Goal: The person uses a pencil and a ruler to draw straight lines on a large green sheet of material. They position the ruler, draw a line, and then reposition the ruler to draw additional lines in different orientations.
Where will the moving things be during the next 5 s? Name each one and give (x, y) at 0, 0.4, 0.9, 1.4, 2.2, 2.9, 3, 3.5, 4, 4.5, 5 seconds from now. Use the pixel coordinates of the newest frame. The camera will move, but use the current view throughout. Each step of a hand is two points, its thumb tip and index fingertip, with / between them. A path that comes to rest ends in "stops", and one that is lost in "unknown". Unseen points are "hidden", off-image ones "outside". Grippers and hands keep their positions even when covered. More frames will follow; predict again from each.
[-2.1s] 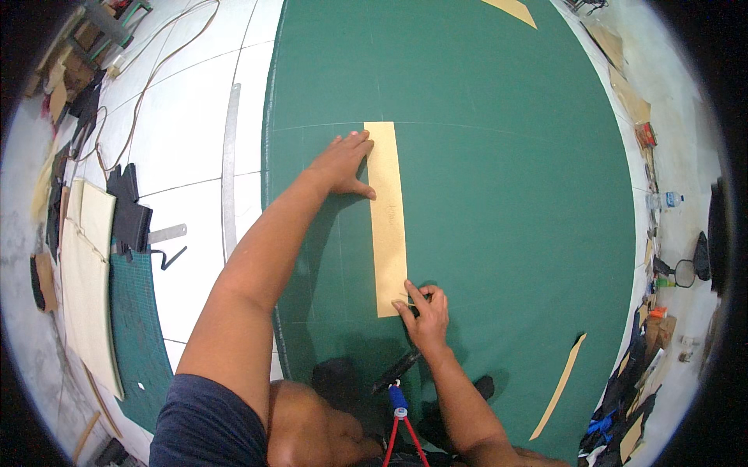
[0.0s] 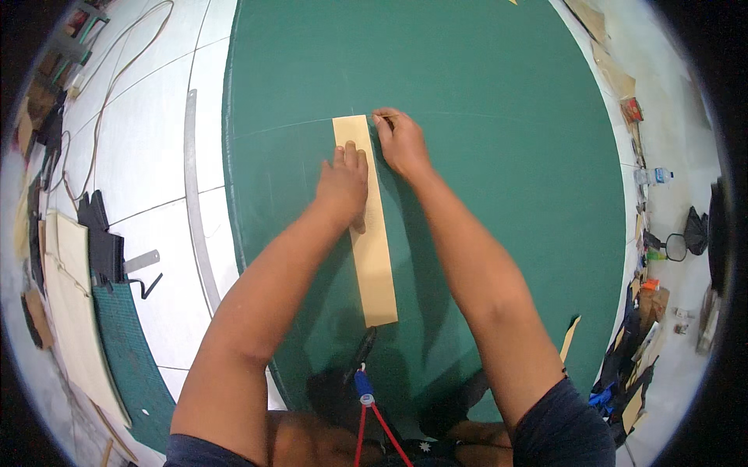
wide yellow cardboard ruler strip: (368, 222) (368, 216) (364, 219) (363, 222) (364, 220) (366, 220) (366, 220) (365, 219) (362, 219) (380, 225) (394, 218)
thin yellow pencil: (385, 117) (374, 113) (378, 191) (391, 261) (404, 264) (399, 303) (400, 311) (398, 299) (425, 235) (414, 299) (428, 288)
left hand: (353, 227)/(357, 149) (353, 225)/(357, 148) (352, 224)/(355, 145) (349, 223)/(353, 142) (362, 257)/(357, 215) (370, 289)/(364, 212) (369, 289)/(364, 212) (368, 289)/(363, 211) (366, 267)/(361, 201) (405, 253)/(367, 240) (376, 208)/(373, 162)
right hand: (378, 118)/(379, 115) (370, 116)/(370, 110) (382, 197)/(378, 188) (394, 274)/(387, 260) (401, 269)/(399, 259) (402, 307)/(399, 298) (402, 317)/(399, 307) (398, 303)/(398, 297) (427, 244)/(421, 233) (400, 303)/(402, 290) (409, 303)/(414, 286)

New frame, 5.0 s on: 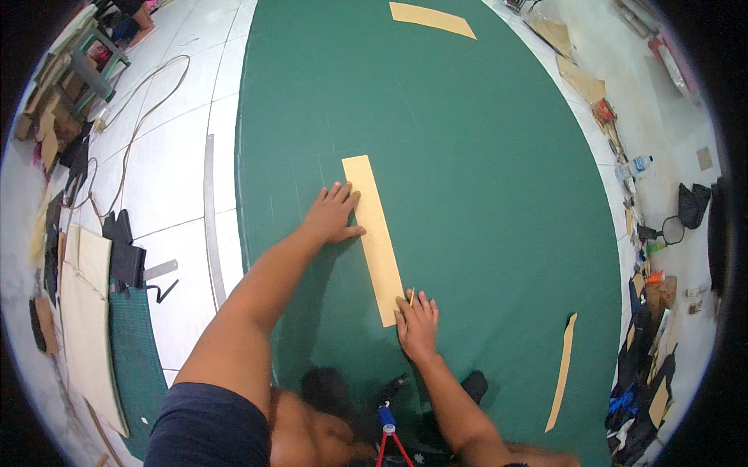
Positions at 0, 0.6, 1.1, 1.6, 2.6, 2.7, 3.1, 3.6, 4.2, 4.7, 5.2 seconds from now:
left hand: (360, 232)/(355, 194) (359, 213)/(350, 173) stops

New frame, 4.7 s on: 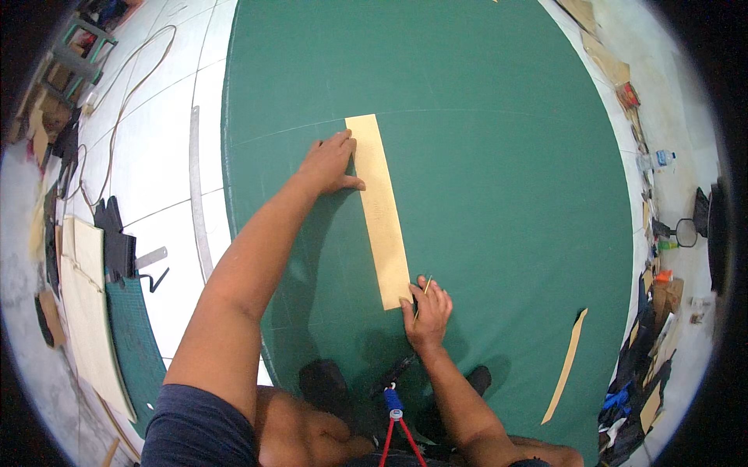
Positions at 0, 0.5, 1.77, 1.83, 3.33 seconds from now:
thin yellow pencil: (423, 294) (422, 294) (387, 119) (385, 119) (405, 283)
left hand: (358, 188)/(352, 140) (371, 218)/(365, 155) (372, 231)/(369, 156) (373, 230)/(370, 155) (364, 223)/(363, 145)
right hand: (404, 302)/(412, 287) (403, 301)/(411, 285) (381, 120)/(381, 117) (380, 120)/(380, 116) (401, 289)/(400, 275)

